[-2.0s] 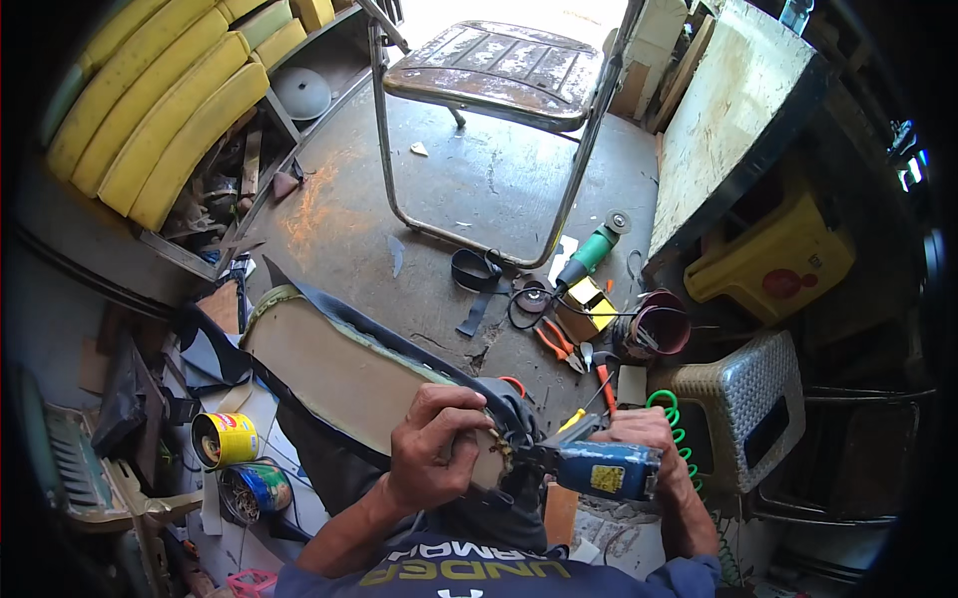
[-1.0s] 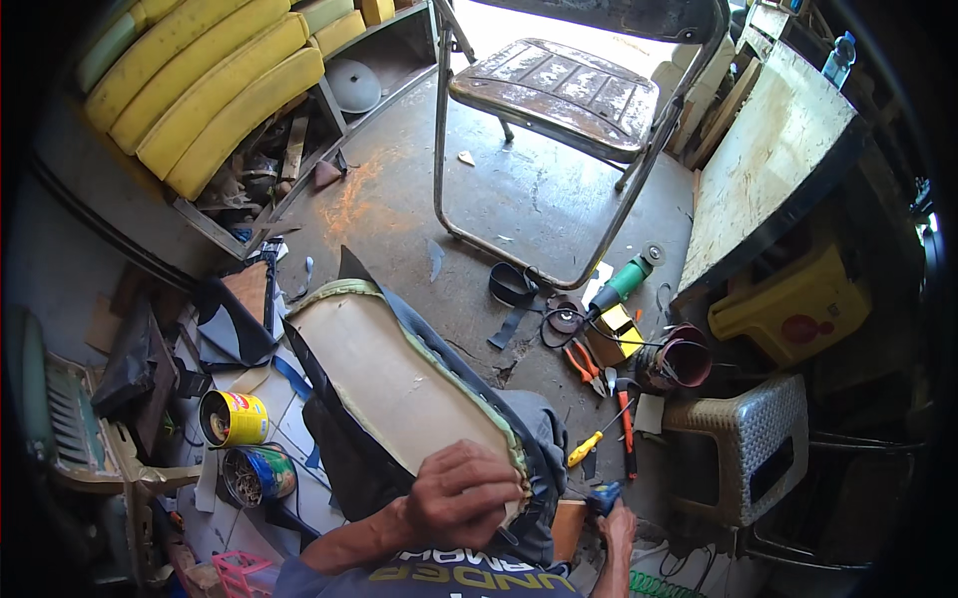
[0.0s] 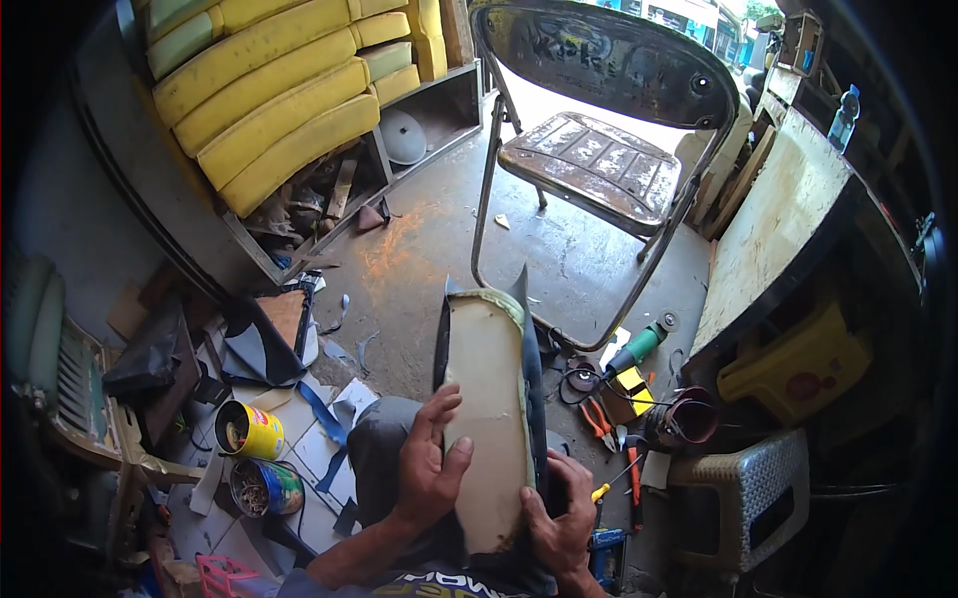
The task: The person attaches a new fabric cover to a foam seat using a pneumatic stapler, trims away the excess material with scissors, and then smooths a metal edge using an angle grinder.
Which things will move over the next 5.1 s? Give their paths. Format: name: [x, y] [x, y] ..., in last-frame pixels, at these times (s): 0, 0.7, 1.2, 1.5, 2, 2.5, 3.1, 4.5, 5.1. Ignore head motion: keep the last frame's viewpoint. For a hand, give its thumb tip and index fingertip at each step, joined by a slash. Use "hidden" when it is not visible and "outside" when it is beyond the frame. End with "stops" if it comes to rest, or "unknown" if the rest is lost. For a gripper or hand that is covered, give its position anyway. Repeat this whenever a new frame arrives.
foam seat with black fabric cover: [488, 419] [473, 408] [508, 405] [492, 387] [449, 409] [470, 442] [485, 459] [484, 462] [492, 458]
left hand: [465, 442]/[454, 397] [385, 494]/[395, 434] [298, 588]/[295, 550] [510, 396]/[479, 344] [395, 436]/[408, 392] [511, 375]/[505, 337] [495, 413]/[528, 373] [523, 374]/[510, 362] [533, 373]/[525, 335]
right hand: [519, 496]/[546, 464] [520, 484]/[547, 448] [576, 471]/[602, 427] [499, 516]/[523, 475] [530, 376]/[561, 319] [567, 392]/[586, 381] [570, 427]/[577, 400] [564, 357]/[574, 350] [552, 366]/[549, 371]

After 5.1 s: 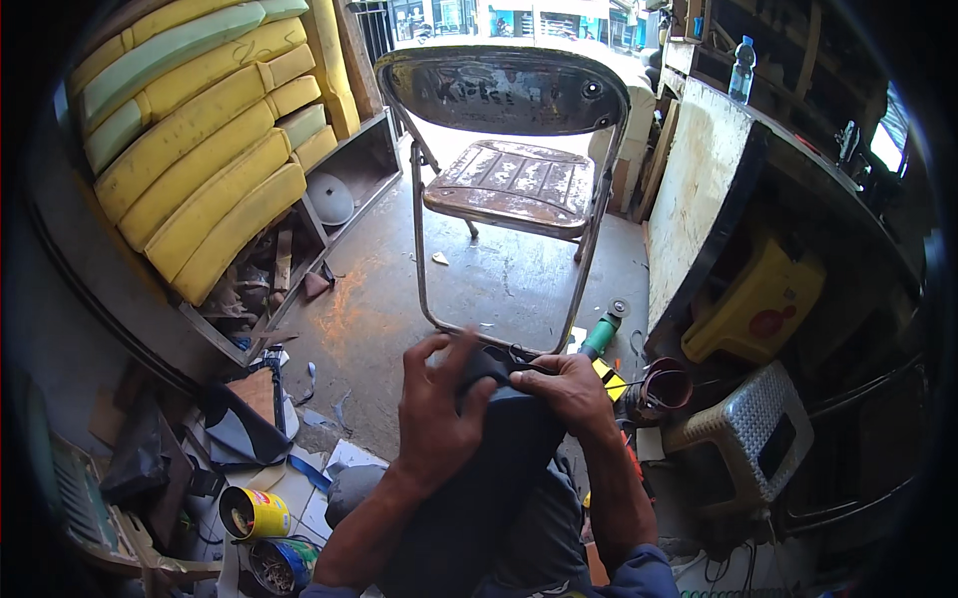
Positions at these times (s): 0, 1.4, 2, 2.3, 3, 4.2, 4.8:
foam seat with black fabric cover: [486, 471] [480, 375] [497, 439] [484, 435] [478, 439] [481, 441] [486, 447]
blue pneumatic stapler: hidden [625, 527] [645, 491] [629, 488] [618, 494] [619, 517] [673, 446]
left hand: [498, 384]/[482, 353] [492, 338]/[481, 331] [543, 477]/[550, 461] [538, 481]/[544, 462] [542, 476]/[545, 456] [566, 466]/[581, 458] [567, 444]/[567, 436]
right hand: [515, 375]/[514, 381] [615, 548]/[643, 522] [613, 527]/[626, 508] [601, 528]/[609, 513] [592, 534]/[600, 518] [611, 532]/[621, 527] [640, 490]/[652, 463]

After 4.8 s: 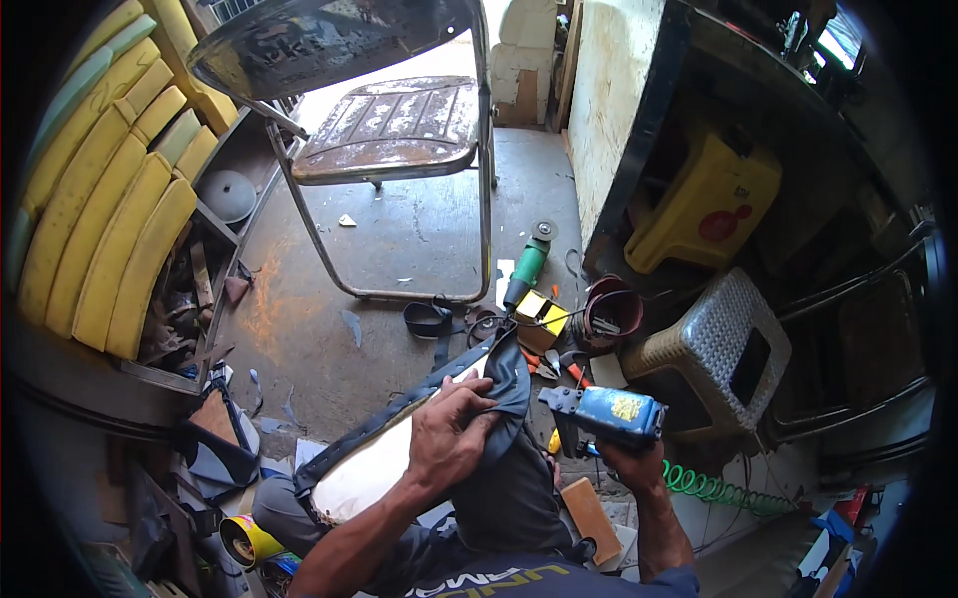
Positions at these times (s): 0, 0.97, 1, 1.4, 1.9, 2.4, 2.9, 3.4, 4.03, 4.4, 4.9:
foam seat with black fabric cover: [404, 441] [392, 440] [392, 441] [392, 443] [396, 445] [396, 443] [394, 448] [398, 445] [394, 445] [391, 444] [415, 407]
blue pneumatic stapler: [614, 413] [571, 430] [569, 432] [571, 434] [567, 438] [557, 457] [562, 466] [556, 472] [545, 483] [563, 471] [598, 460]
left hand: [493, 419]/[491, 410] [487, 415]/[486, 406] [486, 415]/[485, 405] [497, 459]/[476, 445] [487, 440]/[486, 421] [477, 432]/[472, 427] [485, 452]/[474, 444] [478, 452]/[474, 447] [466, 444]/[467, 439] [467, 442]/[468, 425] [384, 470]/[380, 413]
right hand: [594, 448]/[603, 416] [565, 458]/[565, 431] [562, 457]/[563, 432] [561, 462]/[564, 437] [554, 464]/[558, 441] [544, 479]/[552, 463] [544, 486]/[554, 471] [540, 493]/[550, 483] [533, 502]/[545, 492] [555, 488]/[571, 475] [592, 468]/[615, 451]

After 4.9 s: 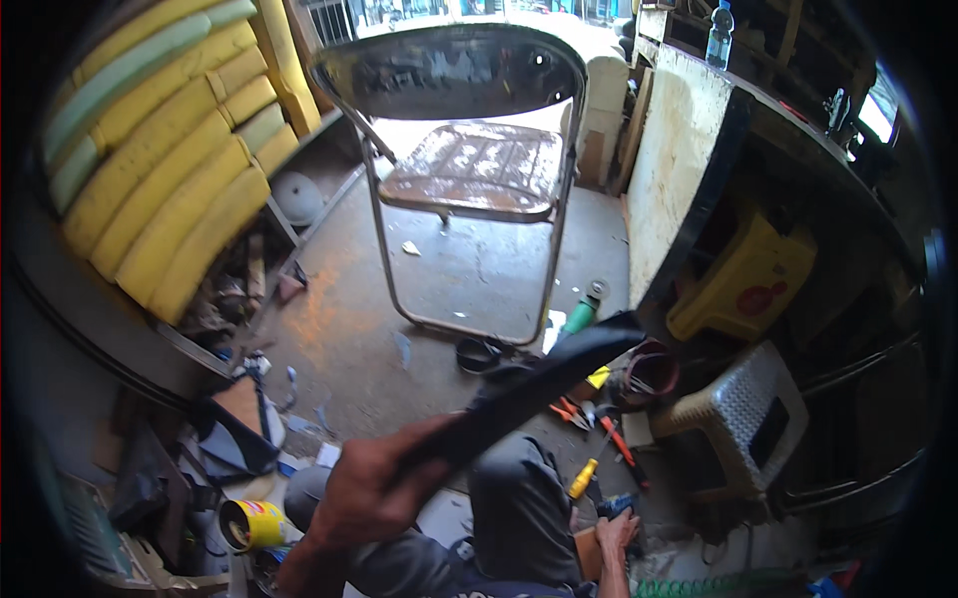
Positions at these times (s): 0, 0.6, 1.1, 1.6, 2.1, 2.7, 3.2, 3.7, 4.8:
foam seat with black fabric cover: [486, 419] [436, 478] [449, 484] [444, 489] [427, 486] [415, 485] [399, 488] [398, 481] [393, 503]
left hand: [446, 472]/[452, 420] [409, 434]/[390, 383] [456, 402]/[464, 373] [445, 406]/[455, 378] [421, 408]/[426, 380] [428, 388]/[434, 376] [408, 359]/[417, 356] [419, 349]/[427, 353] [412, 400]/[422, 387]
right hand: [607, 516]/[631, 503] [463, 415]/[465, 393] [503, 361]/[483, 358] [506, 360]/[497, 354] [520, 365]/[521, 344] [463, 405]/[469, 392] [434, 396]/[440, 375] [432, 387]/[432, 375] [419, 436]/[415, 408]

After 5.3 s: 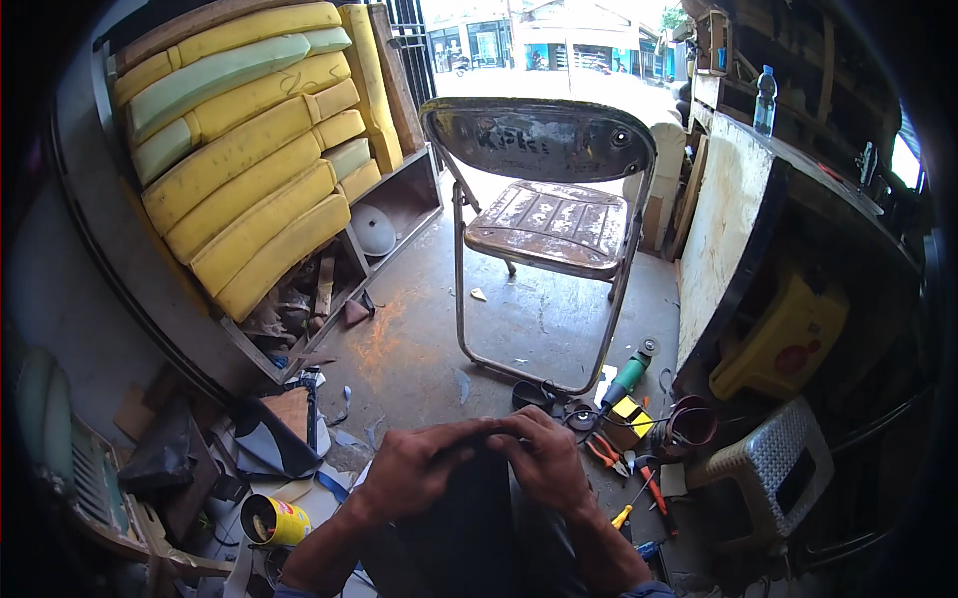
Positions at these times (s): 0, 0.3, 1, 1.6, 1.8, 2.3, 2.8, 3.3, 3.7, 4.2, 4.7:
foam seat with black fabric cover: [461, 516] [459, 517] [466, 515] [478, 375] [519, 419] [522, 452] [520, 438] [507, 427] [493, 431] stops
blue pneumatic stapler: [650, 555] [650, 555] [650, 555] [650, 555] [640, 556] [656, 526] [625, 487] [634, 498] [635, 499] [629, 527] [602, 534]
left hand: [471, 455]/[490, 420] [469, 449]/[482, 423] [467, 476]/[487, 428] [466, 371]/[498, 337] [549, 473]/[572, 455] [543, 518]/[547, 511] [543, 518]/[548, 510] [552, 533]/[559, 512] [557, 535]/[576, 519] [557, 509]/[563, 500] [561, 512]/[564, 501]
right hand: [495, 439]/[493, 425] [492, 439]/[493, 428] [494, 443]/[500, 434] [637, 534]/[649, 530] [616, 592]/[651, 567] [645, 560]/[654, 548] [621, 545]/[624, 523] [613, 547]/[622, 532] [617, 543]/[625, 534] [604, 567]/[618, 546] [584, 569]/[607, 543]

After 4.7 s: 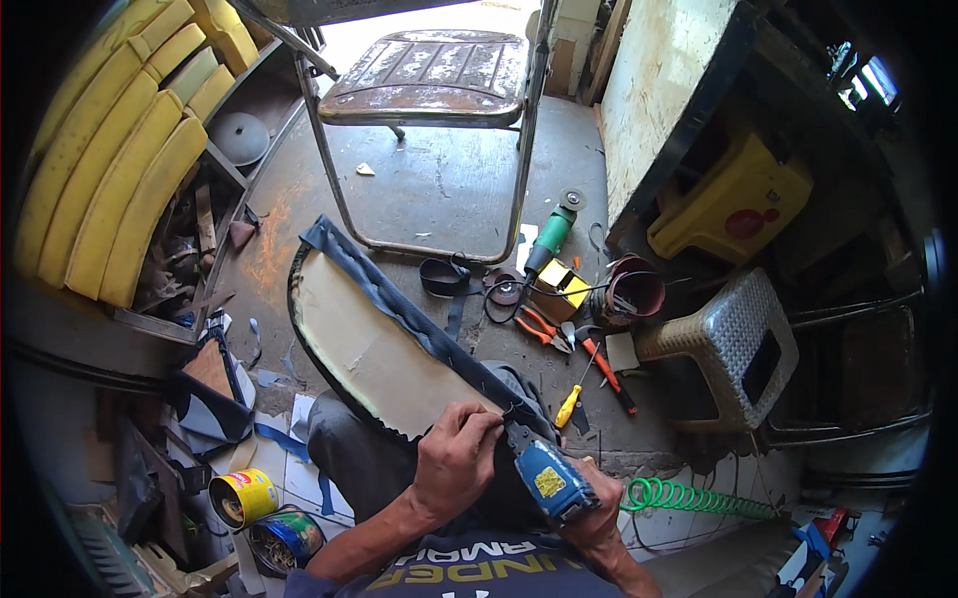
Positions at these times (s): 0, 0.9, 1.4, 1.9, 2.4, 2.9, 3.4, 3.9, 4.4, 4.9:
foam seat with black fabric cover: [397, 347] [388, 361] [423, 391] [415, 366] [418, 370] [407, 376] [418, 381] [422, 382] [422, 375] [424, 384]
blue pneumatic stapler: [548, 477] [573, 480] [641, 446] [639, 467] stops
orange-handled scissors: hidden hidden [526, 380] [526, 380] [507, 379] [544, 390] [456, 471] [434, 480] [469, 486] [473, 494]
left hand: [497, 434]/[497, 422] [492, 424]/[499, 413] [480, 472]/[471, 444] [475, 469]/[475, 460] [460, 477]/[465, 467] [454, 482]/[459, 465] [433, 487]/[437, 477] [424, 490]/[436, 479] [439, 487]/[450, 475] [451, 482]/[464, 475]
right hand: [539, 496]/[559, 461] [562, 488]/[579, 467] [628, 462]/[648, 440] [496, 391]/[501, 375] [500, 399]/[498, 381] [551, 387]/[559, 376] [545, 459]/[534, 417] [536, 458]/[509, 421] [546, 474]/[551, 442] [549, 475]/[551, 446]

